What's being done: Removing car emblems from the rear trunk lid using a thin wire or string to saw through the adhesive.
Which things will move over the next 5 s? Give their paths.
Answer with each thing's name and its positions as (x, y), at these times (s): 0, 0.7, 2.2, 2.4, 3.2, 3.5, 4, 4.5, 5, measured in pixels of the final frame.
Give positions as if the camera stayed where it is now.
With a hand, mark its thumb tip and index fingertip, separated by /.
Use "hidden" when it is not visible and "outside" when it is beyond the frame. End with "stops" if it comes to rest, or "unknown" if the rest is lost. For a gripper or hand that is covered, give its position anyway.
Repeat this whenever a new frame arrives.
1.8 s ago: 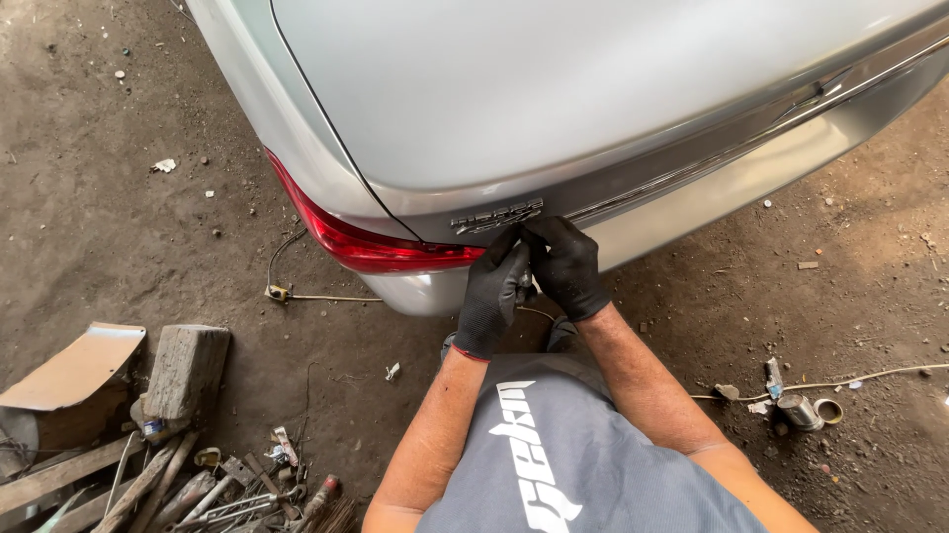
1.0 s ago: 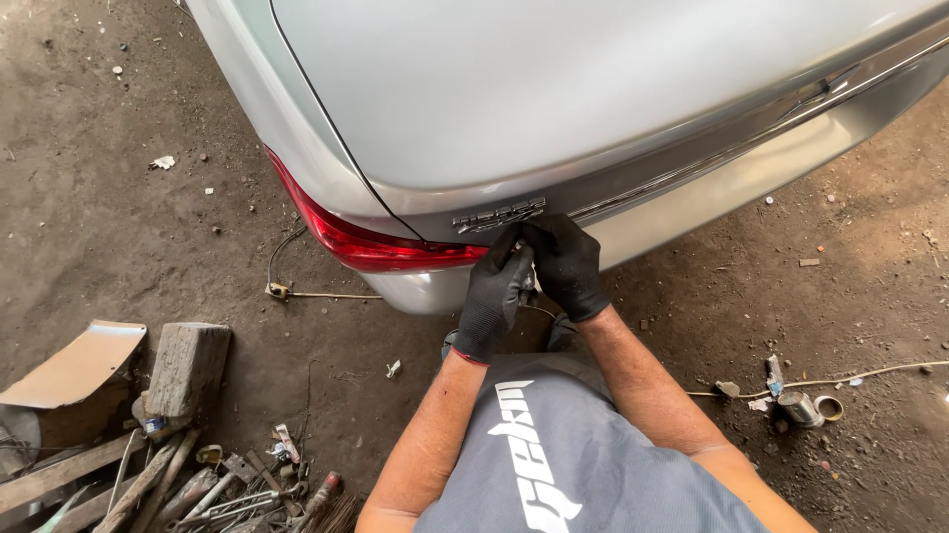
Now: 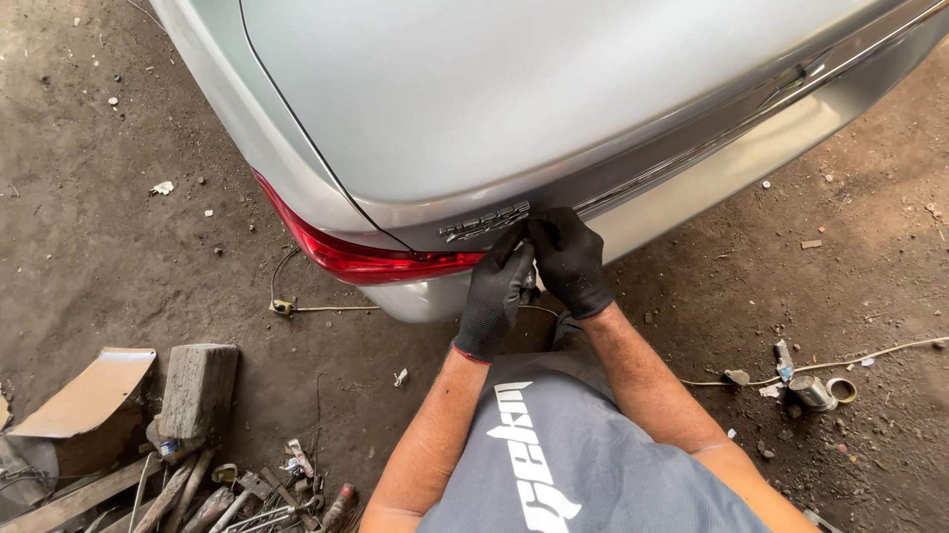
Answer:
left hand: (529, 247)/(531, 226) (521, 243)/(522, 224) (478, 270)/(484, 271) (470, 284)/(474, 285) (442, 295)/(444, 295) (419, 303)/(422, 302) (309, 306)/(314, 306) (332, 301)/(336, 299) (352, 314)/(355, 314)
right hand: (534, 231)/(530, 221) (524, 229)/(527, 219) (528, 259)/(525, 248) (518, 256)/(517, 245) (450, 306)/(452, 303) (482, 264)/(487, 258) (472, 227)/(477, 228) (456, 213)/(462, 215) (466, 223)/(466, 225)

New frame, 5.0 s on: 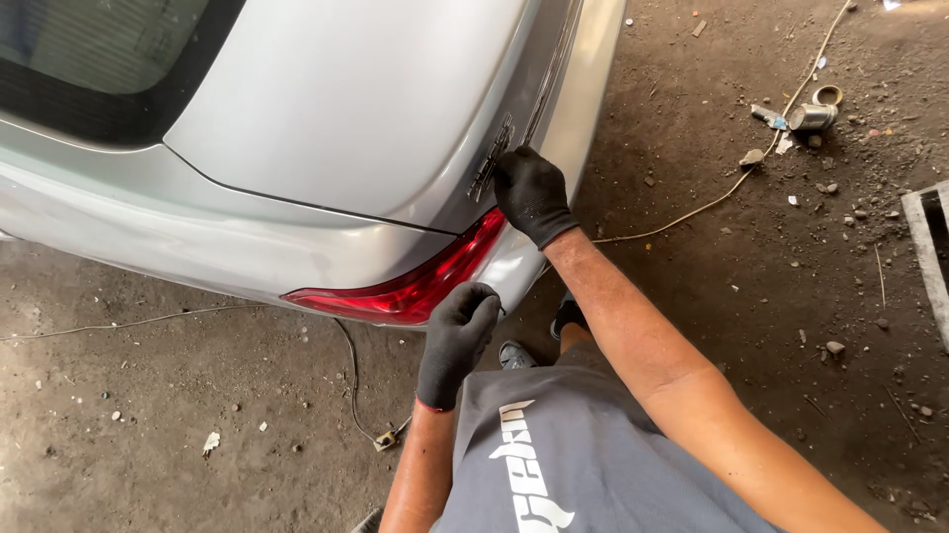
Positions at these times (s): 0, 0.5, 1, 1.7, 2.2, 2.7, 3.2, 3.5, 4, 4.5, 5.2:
left hand: (493, 300)/(494, 301) (507, 230)/(511, 228) (513, 221)/(507, 204) (498, 220)/(498, 216) (494, 222)/(501, 230) (495, 220)/(502, 228) (517, 232)/(518, 223) (510, 235)/(509, 225) (511, 230)/(499, 207) (508, 224)/(499, 205) (507, 227)/(506, 221)
right hand: (501, 171)/(502, 173) (527, 250)/(518, 246) (511, 195)/(509, 197) (492, 197)/(494, 206) (489, 201)/(486, 208) (489, 200)/(485, 208) (507, 204)/(503, 211) (498, 209)/(493, 213) (490, 206)/(485, 217) stops

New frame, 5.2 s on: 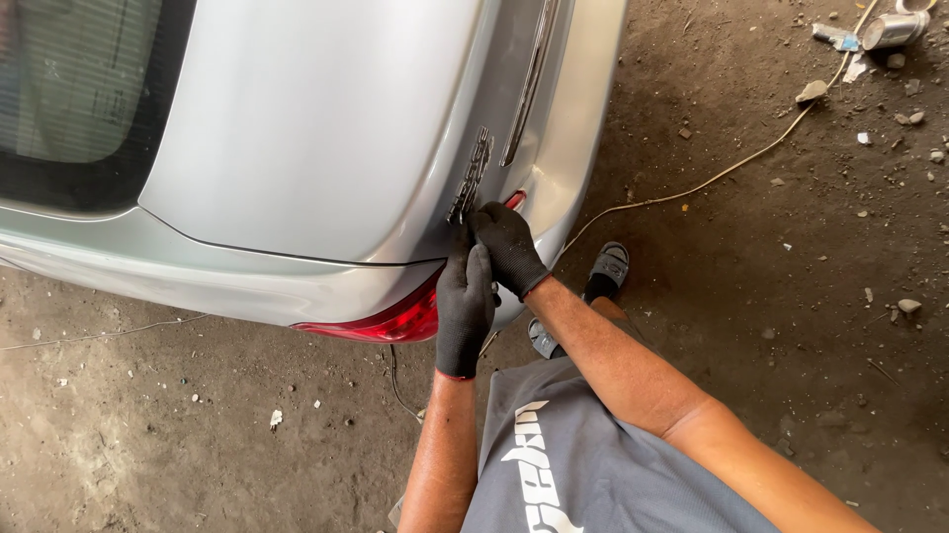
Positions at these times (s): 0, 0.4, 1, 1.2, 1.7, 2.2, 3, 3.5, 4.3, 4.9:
left hand: (481, 248)/(486, 238) (491, 256)/(481, 225) (490, 258)/(482, 230) (491, 257)/(486, 232) (485, 257)/(487, 238) (493, 268)/(496, 264) (509, 301)/(505, 302) (523, 304)/(519, 304) (529, 303)/(525, 301) (536, 299)/(534, 296)
right hand: (478, 212)/(472, 222) (484, 220)/(483, 226) (483, 222)/(479, 229) (484, 223)/(479, 230) (477, 221)/(477, 226) (498, 274)/(499, 273) (499, 189)/(499, 187) (494, 193)/(493, 195) (487, 192)/(486, 196) (499, 194)/(495, 196)

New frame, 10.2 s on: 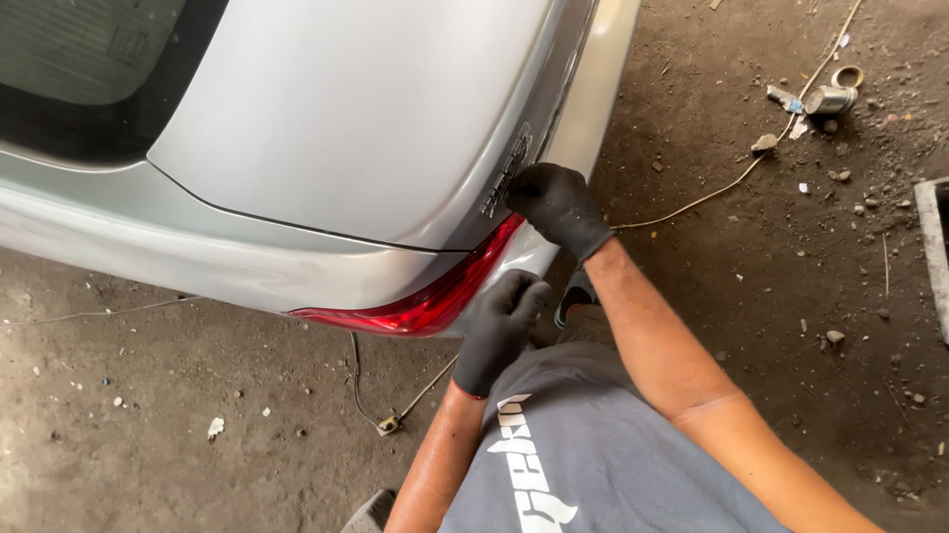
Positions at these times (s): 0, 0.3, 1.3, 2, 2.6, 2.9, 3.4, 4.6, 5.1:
left hand: (546, 291)/(545, 293) (514, 251)/(520, 254) (540, 235)/(545, 226) (533, 224)/(512, 216) (542, 220)/(518, 209) (549, 211)/(520, 201) (539, 214)/(517, 203) (542, 215)/(513, 206) (543, 247)/(540, 239)
right hand: (512, 195)/(513, 193) (533, 242)/(538, 233) (567, 230)/(560, 224) (523, 213)/(520, 202) (535, 207)/(527, 199) (538, 199)/(529, 188) (533, 200)/(527, 188) (534, 205)/(533, 201) (571, 238)/(563, 238)

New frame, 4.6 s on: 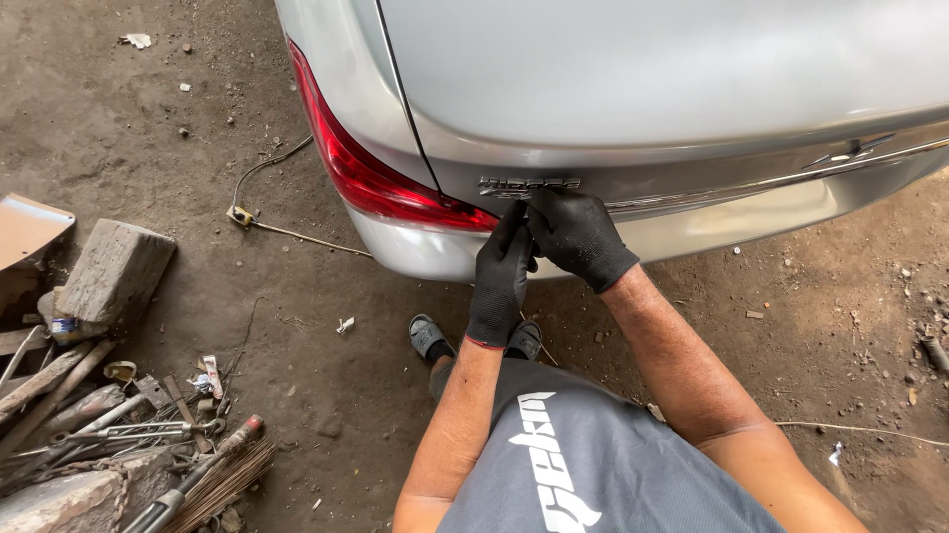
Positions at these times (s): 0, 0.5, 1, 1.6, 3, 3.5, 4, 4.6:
small shiny chrome emblem piece: hidden hidden (448, 315) (330, 332) (387, 326) (357, 339) (368, 329) (473, 349)
small thin metal blade tool: hidden hidden hidden hidden (545, 199) (550, 199) (511, 220) (526, 374)
left hand: (526, 231)/(521, 203) (498, 245)/(503, 241) (452, 292)/(458, 294) (331, 302)/(335, 310) (389, 311)/(388, 317) (359, 321)/(357, 329) (367, 313)/(367, 320) (481, 331)/(479, 336)
right hand: (532, 216)/(535, 215) (517, 260)/(514, 254) (546, 222)/(541, 224) (539, 204)/(539, 203) (538, 204)/(535, 207) (541, 199)/(534, 211) (499, 225)/(498, 231) (532, 392)/(527, 385)

